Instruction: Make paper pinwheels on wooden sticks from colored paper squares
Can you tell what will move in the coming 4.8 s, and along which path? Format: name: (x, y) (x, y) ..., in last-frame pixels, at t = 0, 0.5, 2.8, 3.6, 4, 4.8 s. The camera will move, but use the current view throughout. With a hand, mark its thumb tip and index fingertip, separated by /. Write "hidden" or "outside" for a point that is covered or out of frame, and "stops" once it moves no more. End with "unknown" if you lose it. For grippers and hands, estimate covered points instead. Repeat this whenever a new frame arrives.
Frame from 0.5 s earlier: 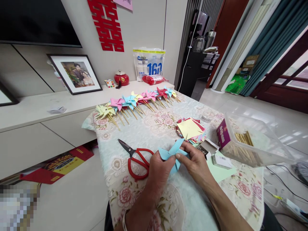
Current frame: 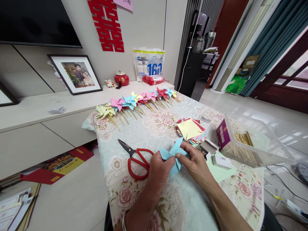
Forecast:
light blue paper pinwheel: (173, 155) (173, 155) (170, 152) (168, 150) (172, 154) (171, 187)
wooden stick: hidden hidden (227, 115) (161, 171) (162, 167) (167, 157)
left hand: (176, 157)/(174, 157) (178, 156)/(177, 152) (174, 151)/(173, 151) (170, 150)/(167, 147) (176, 156)/(173, 151) (163, 151)/(173, 153)
right hand: (176, 153)/(173, 146) (177, 152)/(175, 145) (219, 132)/(224, 141) (188, 147)/(180, 143) (174, 155)/(175, 156) (173, 188)/(173, 186)

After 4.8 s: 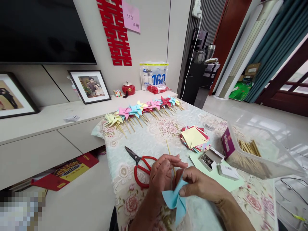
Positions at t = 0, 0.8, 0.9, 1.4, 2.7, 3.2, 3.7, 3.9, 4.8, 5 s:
light blue paper pinwheel: (177, 196) (191, 182) (194, 181) (194, 173) (200, 178) stops
wooden stick: (172, 164) (168, 180) (170, 182) (173, 185) (181, 174) stops
left hand: (169, 159)/(178, 161) (169, 154)/(171, 149) (172, 155)/(173, 149) (181, 162)/(181, 156) (185, 172)/(190, 168) (185, 173)/(190, 169) stops
right hand: (179, 196)/(179, 195) (191, 184)/(191, 183) (194, 182)/(193, 181) (192, 172)/(190, 173) (192, 170)/(192, 174) (191, 169)/(191, 175) (192, 172)/(190, 175) stops

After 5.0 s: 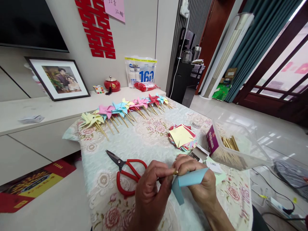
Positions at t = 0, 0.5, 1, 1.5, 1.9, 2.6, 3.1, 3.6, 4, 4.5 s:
light blue paper pinwheel: (186, 180) (185, 177) (188, 184) (188, 182) (188, 182) (179, 170) (180, 169) (171, 157) (170, 158) (168, 157)
wooden stick: (166, 178) (164, 178) (158, 179) (160, 181) hidden hidden hidden (164, 201) (165, 197) (164, 194)
left hand: (171, 175)/(176, 174) (170, 177)/(176, 175) (169, 179)/(176, 178) (169, 180)/(176, 177) (170, 181)/(179, 179) (181, 174)/(178, 176) (183, 180)/(181, 175) (176, 163)/(170, 160) (177, 169)/(171, 162) (171, 169)/(169, 163)
right hand: (181, 176)/(179, 180) (180, 178)/(178, 175) (180, 174)/(177, 178) (178, 172)/(177, 175) (180, 172)/(177, 175) (181, 167)/(179, 164) (180, 167)/(177, 167) (182, 158)/(178, 149) (180, 157)/(175, 151) (181, 156)/(178, 147)

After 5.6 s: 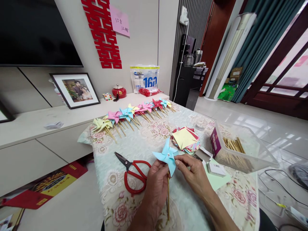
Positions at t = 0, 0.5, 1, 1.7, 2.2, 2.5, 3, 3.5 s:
light blue paper pinwheel: (167, 155) (172, 157) (177, 158) (187, 160) (186, 158) (164, 150) (152, 146) (146, 145)
wooden stick: (168, 189) (171, 192) (172, 192) (173, 169) (175, 169) (168, 182) (162, 174) (158, 167)
left hand: (173, 163)/(170, 157) (178, 167)/(173, 158) (179, 167)/(176, 161) (174, 172)/(180, 163) (176, 170)/(180, 163) (169, 159)/(165, 152) (158, 155)/(152, 150) (153, 154)/(150, 149)
right hand: (177, 160)/(173, 160) (176, 166)/(172, 158) (179, 164)/(176, 160) (192, 168)/(189, 160) (194, 166)/(192, 158) (183, 157)/(180, 159) (165, 185)/(170, 188) (163, 184)/(170, 187)

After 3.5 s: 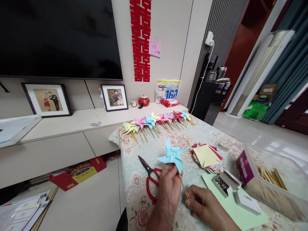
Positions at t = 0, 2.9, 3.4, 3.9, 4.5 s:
light blue paper pinwheel: (172, 155) (161, 119) stops
wooden stick: (181, 180) (168, 131) stops
right hand: (184, 201)/(191, 206) (168, 135)/(168, 135) (161, 145)/(157, 143) (200, 160)/(195, 158) (217, 163)/(211, 155)

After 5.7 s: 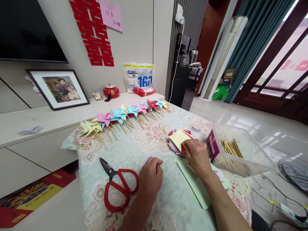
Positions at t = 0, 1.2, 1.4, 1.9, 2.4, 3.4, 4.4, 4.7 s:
yellow paper square: (179, 138) (183, 136) (177, 139) (153, 162) (162, 163) (168, 171) (164, 166) (161, 162)
left hand: (155, 166)/(162, 164) (180, 160)/(182, 148) (168, 153)/(173, 152) (156, 161)/(155, 152) (160, 163)/(161, 155) (169, 167)/(166, 155) (162, 163)/(160, 154) (159, 161)/(156, 157)
right hand: (187, 145)/(183, 146) (192, 139)/(190, 140) (187, 143)/(183, 143) (165, 167)/(161, 169) (169, 155)/(168, 147) (169, 159)/(168, 144) (169, 163)/(163, 150) (171, 160)/(165, 146)

